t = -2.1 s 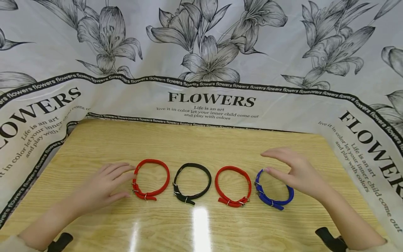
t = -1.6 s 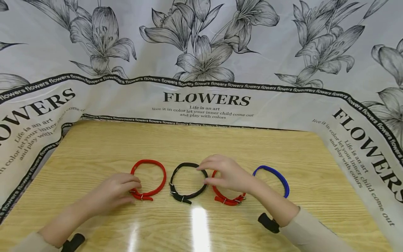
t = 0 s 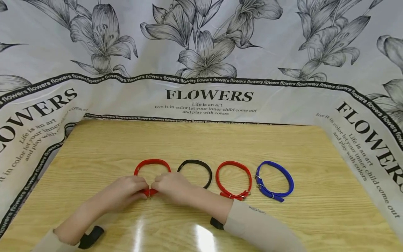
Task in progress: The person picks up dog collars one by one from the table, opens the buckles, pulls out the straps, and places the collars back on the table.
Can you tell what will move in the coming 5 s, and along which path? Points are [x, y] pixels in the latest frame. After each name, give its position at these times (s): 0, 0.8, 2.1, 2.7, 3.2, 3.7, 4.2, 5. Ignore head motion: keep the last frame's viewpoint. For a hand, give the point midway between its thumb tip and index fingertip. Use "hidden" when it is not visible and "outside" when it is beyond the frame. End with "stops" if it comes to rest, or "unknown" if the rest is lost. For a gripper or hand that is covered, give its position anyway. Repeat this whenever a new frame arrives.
red dog collar: [152, 178] [178, 172] [195, 177] [193, 176] [182, 166] [184, 166] [186, 170] [186, 171]
left hand: [155, 195] [179, 179] [190, 165] [185, 156] [190, 164] [194, 164] [192, 165] [189, 168]
right hand: [165, 190] [188, 176] [195, 163] [196, 158] [202, 153] [202, 157] [207, 154] [217, 153]

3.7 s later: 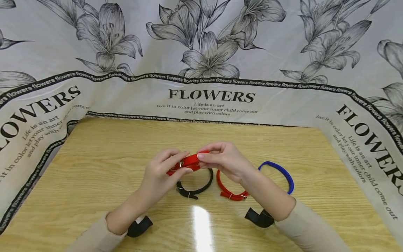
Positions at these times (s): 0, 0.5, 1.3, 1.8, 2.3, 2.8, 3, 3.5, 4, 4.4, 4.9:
red dog collar: [188, 164] [189, 168] [189, 169] [190, 171] [189, 170] [191, 172] [193, 174] [195, 172] [195, 171] [195, 170] [197, 167]
left hand: [197, 162] [195, 163] [191, 167] [191, 169] [189, 164] [189, 165] [192, 167] [191, 167] [189, 168] [188, 168] [185, 168]
right hand: [205, 155] [210, 153] [219, 152] [222, 151] [212, 162] [209, 164] [209, 165] [212, 163] [215, 159] [218, 158] [221, 155]

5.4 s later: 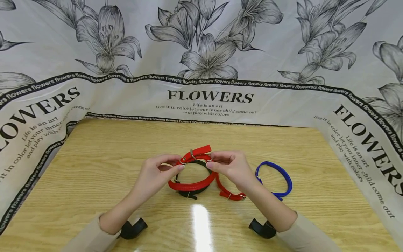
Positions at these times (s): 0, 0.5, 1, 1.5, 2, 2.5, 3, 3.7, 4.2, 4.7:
red dog collar: [192, 172] [192, 175] [193, 184] [195, 187] [200, 178] [202, 179] [202, 176] [209, 168] [213, 153] [215, 139]
left hand: [189, 164] [190, 167] [190, 174] [191, 179] [185, 179] [187, 176] [192, 169] [171, 155] [166, 143] [158, 138]
right hand: [215, 160] [215, 162] [217, 168] [219, 170] [229, 161] [231, 162] [229, 159] [261, 139] [269, 135] [280, 131]

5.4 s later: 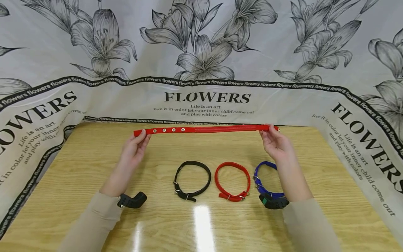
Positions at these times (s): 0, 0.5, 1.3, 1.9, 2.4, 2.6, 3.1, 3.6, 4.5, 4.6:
left hand: [153, 130] [157, 124] [160, 126] [154, 127] [156, 129] [160, 131] [172, 141] [186, 172] [192, 195] [192, 195]

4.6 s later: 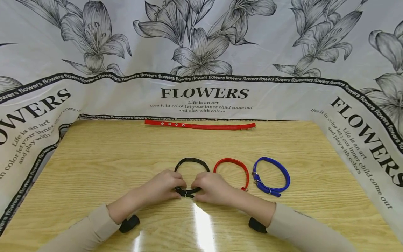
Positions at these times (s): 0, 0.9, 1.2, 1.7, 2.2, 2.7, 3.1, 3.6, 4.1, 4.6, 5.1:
black dog collar: [191, 177] [191, 170] [193, 168] [192, 171] [198, 177] [197, 180] [198, 180] [200, 180] [202, 182] stops
left hand: [191, 193] [192, 182] [193, 177] [196, 172] [197, 173] [198, 174] [198, 176] [196, 173] [195, 167] [193, 166] [196, 170]
right hand: [200, 194] [200, 180] [203, 174] [208, 172] [209, 173] [203, 169] [198, 173] [202, 169] [204, 165] [205, 165] [208, 169]

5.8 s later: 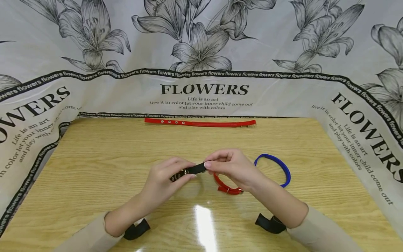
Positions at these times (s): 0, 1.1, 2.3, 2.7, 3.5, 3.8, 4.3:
black dog collar: [189, 172] [188, 173] [184, 175] [187, 177] [183, 170] [187, 167] [194, 165]
left hand: [202, 172] [199, 169] [194, 170] [196, 171] [189, 158] [190, 158] [188, 163]
right hand: [212, 164] [222, 158] [226, 155] [222, 157] [203, 166] [208, 163] [217, 160]

